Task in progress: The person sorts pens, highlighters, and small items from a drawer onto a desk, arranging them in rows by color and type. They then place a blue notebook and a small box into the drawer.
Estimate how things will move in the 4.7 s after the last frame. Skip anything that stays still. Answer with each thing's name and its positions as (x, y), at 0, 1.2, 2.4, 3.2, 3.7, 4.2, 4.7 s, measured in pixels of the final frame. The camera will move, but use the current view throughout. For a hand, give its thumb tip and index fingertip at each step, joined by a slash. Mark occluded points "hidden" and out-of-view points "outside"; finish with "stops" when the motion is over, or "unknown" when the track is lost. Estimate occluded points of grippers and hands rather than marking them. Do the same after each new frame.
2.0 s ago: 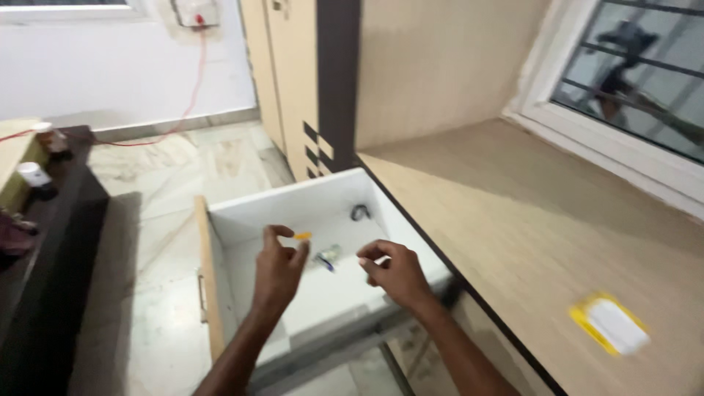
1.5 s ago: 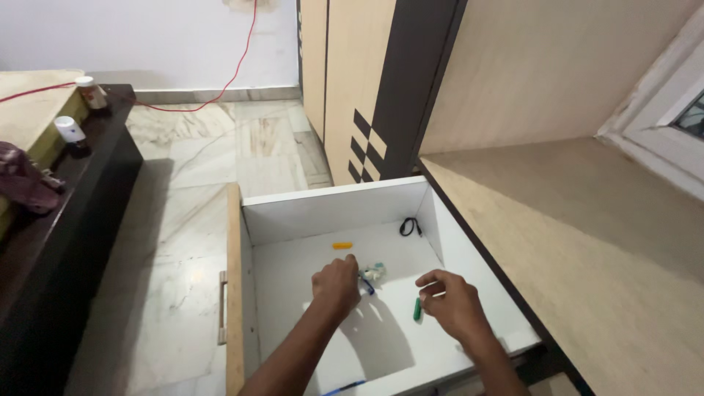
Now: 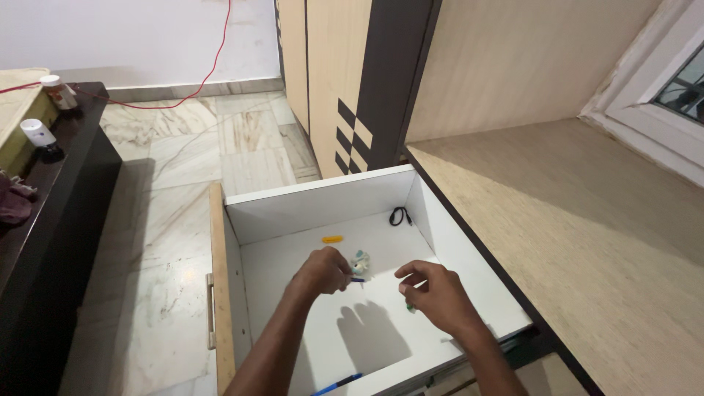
clear pen cap with blue clip: (356, 279) (480, 294) hidden outside outside outside outside
left hand: (342, 279)/(348, 278) (480, 281)/(461, 263) outside outside outside outside outside
right hand: (401, 288)/(399, 278) (488, 322)/(488, 282) unknown

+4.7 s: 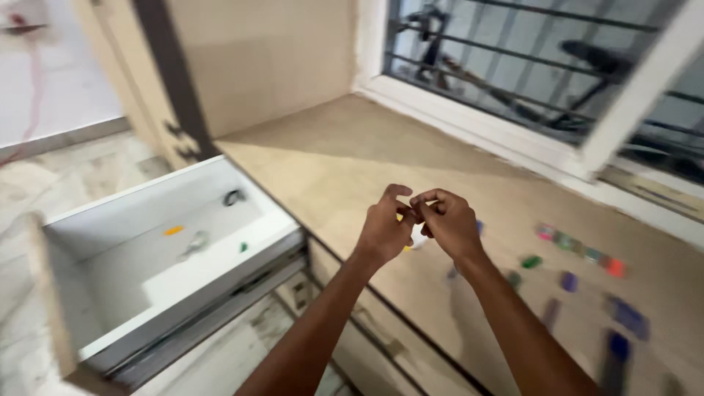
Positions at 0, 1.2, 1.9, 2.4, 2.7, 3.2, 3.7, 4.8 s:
green pen cap: (243, 246) (243, 246) (242, 239) (235, 240) (224, 217) (261, 216) (408, 237) (501, 242)
left hand: (409, 213)/(408, 193) (181, 240)/(177, 231) (174, 246)/(173, 236) (182, 245)/(179, 237) (182, 233)/(177, 230) (245, 203)/(258, 210) (399, 246)/(401, 239) (501, 245)/(494, 241)
right hand: (418, 202)/(413, 205) (232, 239)/(228, 227) (237, 242)/(241, 228) (237, 239)/(236, 236) (224, 219)/(223, 214) (266, 215)/(264, 212) (413, 241)/(411, 237) (528, 260)/(532, 251)

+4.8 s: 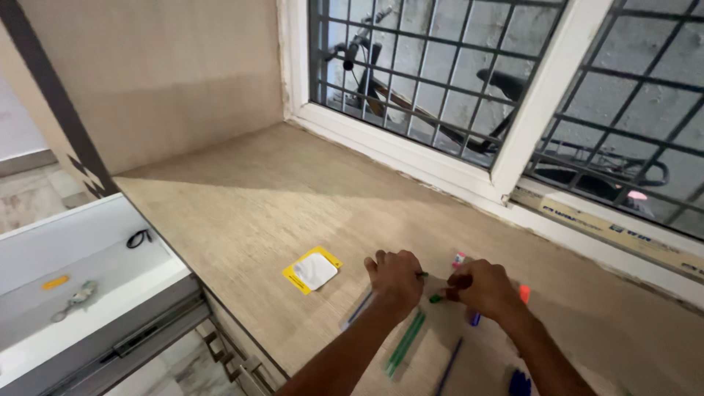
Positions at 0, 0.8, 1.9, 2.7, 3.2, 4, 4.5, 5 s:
green pen cap: (422, 275) (437, 291) hidden hidden hidden hidden hidden (433, 291)
white and teal unicorn keychain: (84, 294) (84, 294) (84, 294) (84, 294) (92, 287) (91, 270) (68, 262) (160, 265)
left hand: (419, 279)/(413, 275) (426, 286)/(422, 285) (96, 255)/(96, 257) (68, 297)/(68, 293) (81, 300)/(82, 292) (78, 265)/(80, 275) (61, 252)/(69, 264) (166, 242)/(172, 258)
right hand: (449, 293)/(454, 283) (455, 294)/(448, 279) (129, 259)/(134, 254) (100, 276)/(94, 269) (95, 291)/(80, 280) (82, 267)/(88, 266) (60, 262)/(64, 252) (155, 257)/(160, 247)

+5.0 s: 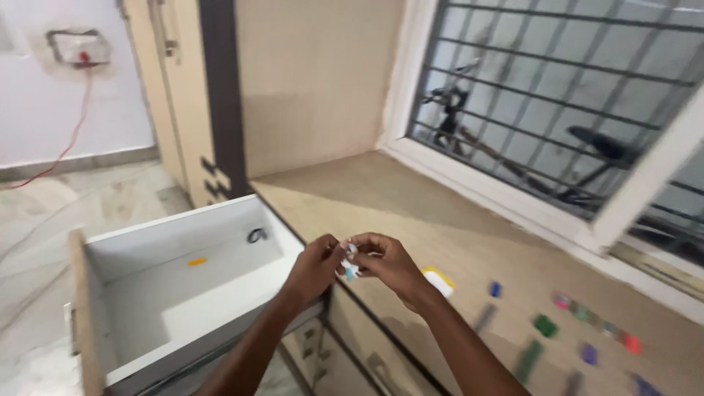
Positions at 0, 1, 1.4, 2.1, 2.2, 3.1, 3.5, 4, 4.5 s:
white and teal unicorn keychain: (351, 261) (466, 259) (454, 261) hidden hidden (459, 262) stops
left hand: (346, 244)/(343, 257) (395, 274)/(387, 259) (397, 276)/(393, 262) (398, 278)/(394, 263) (393, 272)/(388, 259) (233, 243)/(225, 235) (171, 258)/(171, 245) (181, 282)/(172, 276) (180, 285)/(174, 282)
right hand: (351, 254)/(346, 247) (469, 258)/(474, 249) (453, 261)/(462, 250) (439, 245)/(450, 237) (425, 244)/(435, 237) (247, 235)/(255, 226) (234, 245)/(229, 227) (200, 266)/(188, 260) (195, 259)/(195, 256)

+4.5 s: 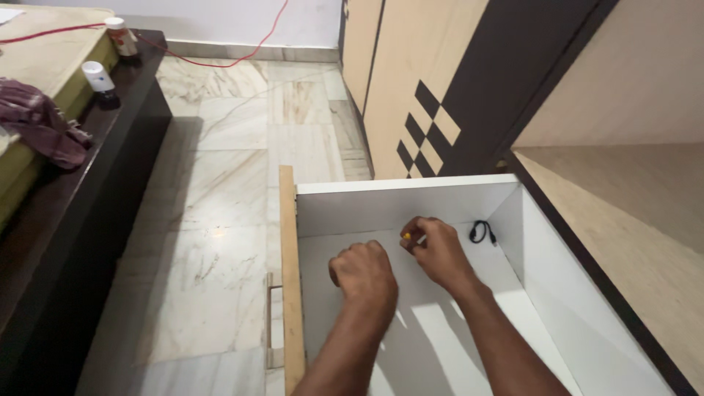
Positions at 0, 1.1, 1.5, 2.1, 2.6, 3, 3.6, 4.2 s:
yellow pen cap: (407, 235) (565, 316) outside hidden hidden hidden hidden hidden
left hand: (376, 273)/(369, 263) (590, 353)/(566, 316) outside unknown
right hand: (405, 243)/(405, 236) (569, 310)/(554, 298) outside unknown

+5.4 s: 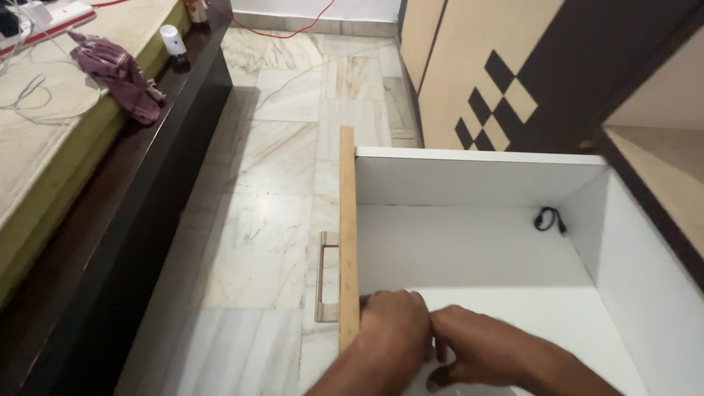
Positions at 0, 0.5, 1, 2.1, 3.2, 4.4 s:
blue pen with dark grip: hidden hidden hidden (443, 332) outside hidden
left hand: (416, 364)/(401, 341) (427, 349)/(411, 343) (413, 348)/(403, 333) (430, 344)/(420, 316) outside unknown
right hand: (429, 388)/(426, 361) (429, 374)/(428, 352) (437, 377)/(436, 357) (617, 366)/(615, 348) unknown

